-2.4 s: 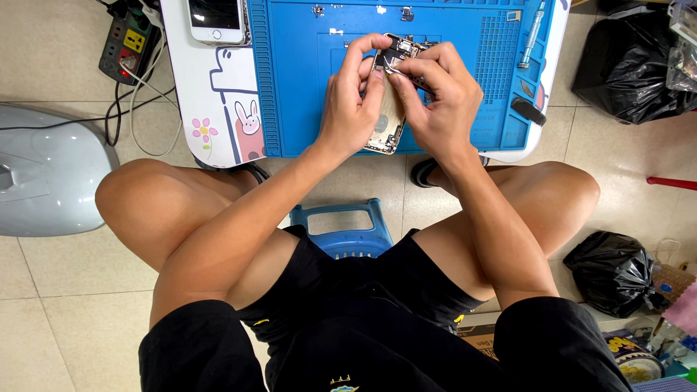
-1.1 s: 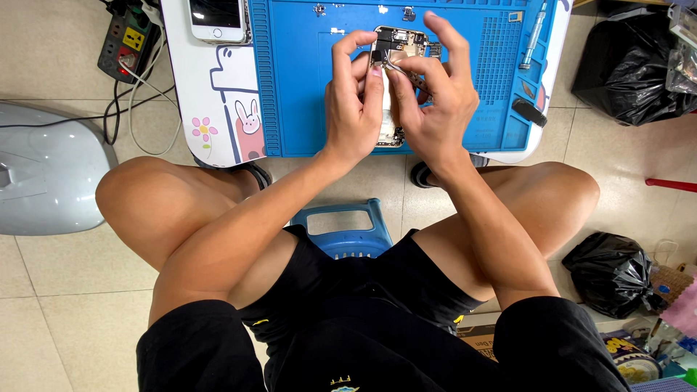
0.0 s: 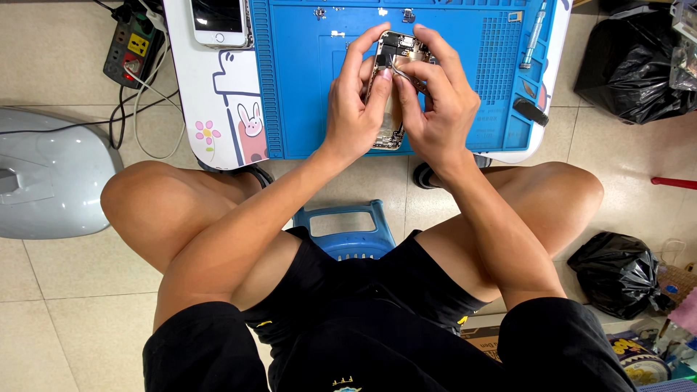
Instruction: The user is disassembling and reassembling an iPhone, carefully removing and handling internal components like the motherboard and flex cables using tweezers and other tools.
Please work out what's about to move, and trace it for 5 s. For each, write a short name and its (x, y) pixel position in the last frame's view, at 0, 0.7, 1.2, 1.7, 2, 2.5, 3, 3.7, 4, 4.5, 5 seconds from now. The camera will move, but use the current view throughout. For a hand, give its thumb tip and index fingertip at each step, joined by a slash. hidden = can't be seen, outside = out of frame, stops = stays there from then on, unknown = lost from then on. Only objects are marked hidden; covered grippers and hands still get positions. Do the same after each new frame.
curved metal tweezers: (415, 82) (413, 83) (413, 84) (413, 85) (417, 81) (421, 78) (425, 75) (436, 76) (439, 74) (441, 72) (446, 76)
left hand: (388, 71)/(387, 31) (386, 73)/(385, 37) (384, 77)/(383, 41) (386, 77)/(383, 43) (389, 73)/(383, 38) (391, 71)/(384, 35) (382, 69)/(376, 33) (384, 71)/(382, 31) (386, 69)/(387, 30) (393, 72)/(400, 34) (396, 71)/(403, 34)
right hand: (401, 70)/(401, 69) (401, 71)/(400, 70) (400, 72)/(398, 68) (400, 72)/(397, 68) (406, 68)/(401, 65) (411, 67)/(409, 64) (415, 65)/(409, 60) (421, 61)/(417, 54) (422, 59)/(419, 58) (426, 63)/(425, 56) (427, 62)/(428, 64)

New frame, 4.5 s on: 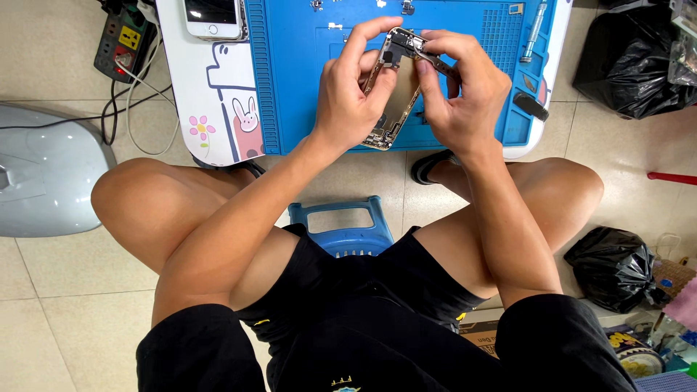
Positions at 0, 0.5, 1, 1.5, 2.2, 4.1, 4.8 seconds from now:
gold iPhone rear housing: (395, 89) (393, 90) (391, 89) (390, 83) (390, 87) (428, 38) (428, 42)
curved metal tweezers: (441, 66) (445, 70) (446, 69) (448, 64) (444, 69) (478, 60) (477, 62)
black charging port flex cable: (402, 46) (403, 47) (406, 39) (419, 31) (405, 34) hidden hidden
left hand: (392, 66)/(399, 27) (395, 65)/(402, 27) (396, 58)/(398, 24) (389, 50)/(393, 33) (399, 57)/(398, 60) unknown
right hand: (426, 57)/(425, 50) (426, 56)/(427, 58) (429, 49)/(428, 46) (434, 50)/(433, 46) (423, 55)/(419, 46) (442, 46)/(437, 61) (443, 48)/(438, 64)

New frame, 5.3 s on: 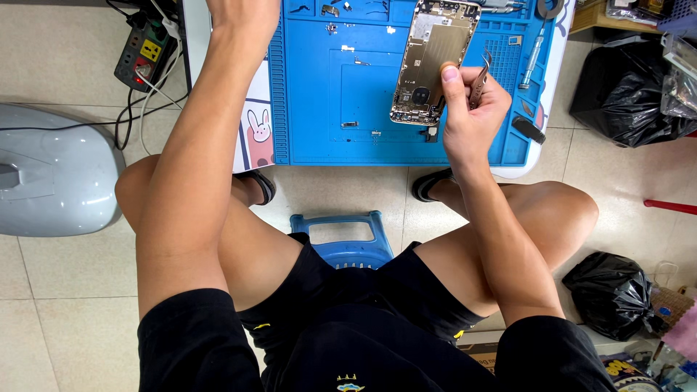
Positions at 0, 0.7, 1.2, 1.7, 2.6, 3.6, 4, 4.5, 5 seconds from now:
gold iPhone rear housing: (435, 62) (434, 62) (434, 62) (427, 65) (413, 74) (421, 75) (409, 72) (405, 71) (374, 61)
curved metal tweezers: (479, 84) (479, 83) (479, 82) (473, 81) (461, 79) (469, 86) (446, 92) (521, 61) (501, 74)
right hand: (449, 70)/(443, 83) (449, 71)/(445, 85) (450, 70)/(443, 83) (443, 70)/(439, 91) (436, 72)/(427, 93) (439, 74)/(438, 96) (426, 80)/(435, 111) (516, 48)/(506, 35) (500, 71)/(500, 72)

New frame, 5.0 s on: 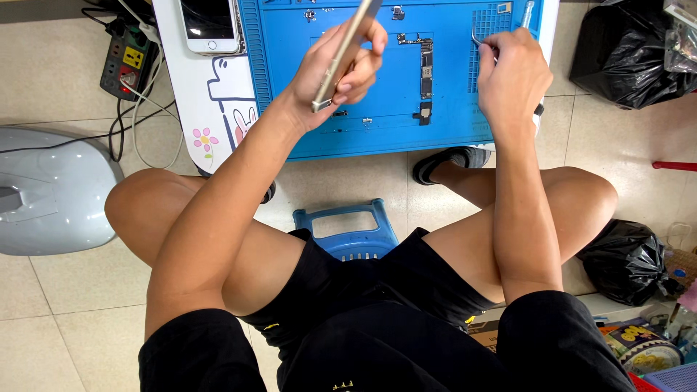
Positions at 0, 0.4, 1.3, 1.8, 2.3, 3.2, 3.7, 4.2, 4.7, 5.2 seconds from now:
gold iPhone rear housing: (346, 51) (329, 45) (341, 57) (337, 59) (328, 56) (365, 60) (367, 50) (370, 65) (376, 69) (379, 74)
curved metal tweezers: (487, 49) (478, 52) (460, 62) stops
light blue precision screwdriver: (527, 16) (527, 16) (527, 16) (527, 16) (527, 16) (527, 16) (523, 30) (567, 18) (456, 43) (404, 68)
left hand: (362, 18)/(380, 56) (360, 25)/(354, 54) (365, 51)/(358, 64) (360, 55)/(354, 67) (362, 45)/(350, 59) (371, 50)/(372, 18) (370, 66)/(352, 65) (353, 66)/(349, 70) (353, 67)/(352, 72) (357, 67)/(354, 76)
right hand: (485, 45)/(485, 47) (478, 55)/(486, 51) (350, 119)/(352, 103) (350, 114)/(352, 120) (362, 134)/(365, 145) (511, 25)/(509, 39) (520, 38)/(529, 43) (568, 20)/(573, 34) (472, 36)/(473, 39) (409, 71)/(417, 67)

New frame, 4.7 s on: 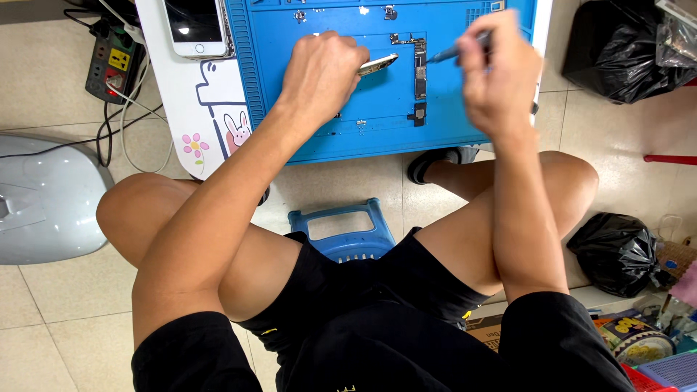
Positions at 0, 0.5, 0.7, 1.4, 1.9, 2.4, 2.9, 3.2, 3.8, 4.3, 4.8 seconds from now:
light blue precision screwdriver: (457, 50) (410, 75) (405, 71) (393, 70) (392, 71) (390, 71) (389, 71) (389, 71) (387, 71) stops
left hand: (346, 65)/(346, 71) (351, 65)/(348, 75) (356, 65)/(349, 76) (353, 66)/(349, 77) (353, 66)/(351, 77) (352, 66)/(350, 79) (350, 65)/(349, 79) (350, 65)/(349, 78) (353, 63)/(351, 78) (351, 65)/(350, 76) (318, 80)/(336, 77)
right hand: (468, 34)/(470, 37) (404, 70)/(412, 66) (398, 68)/(405, 67) (393, 65)/(396, 65) (394, 64)/(397, 66) (393, 64)/(395, 66) (394, 63)/(395, 66) (396, 63)/(396, 66) (388, 63)/(394, 65) (383, 59)/(393, 63) (383, 57)/(389, 60)

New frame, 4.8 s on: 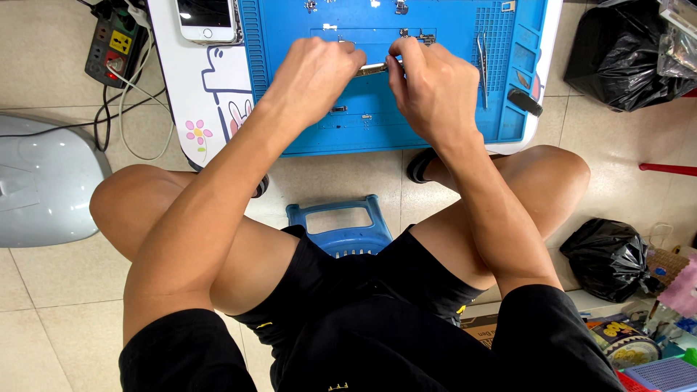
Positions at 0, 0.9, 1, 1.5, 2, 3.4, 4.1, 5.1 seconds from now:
gold iPhone rear housing: (372, 70) (371, 66) (370, 66) (364, 64) stops
left hand: (326, 73)/(344, 71) (330, 65)/(351, 59) (331, 65)/(351, 58) (321, 62)/(340, 56) (314, 57)/(326, 56) (302, 67)/(325, 60) (304, 73)/(335, 59) (332, 67)/(337, 59)

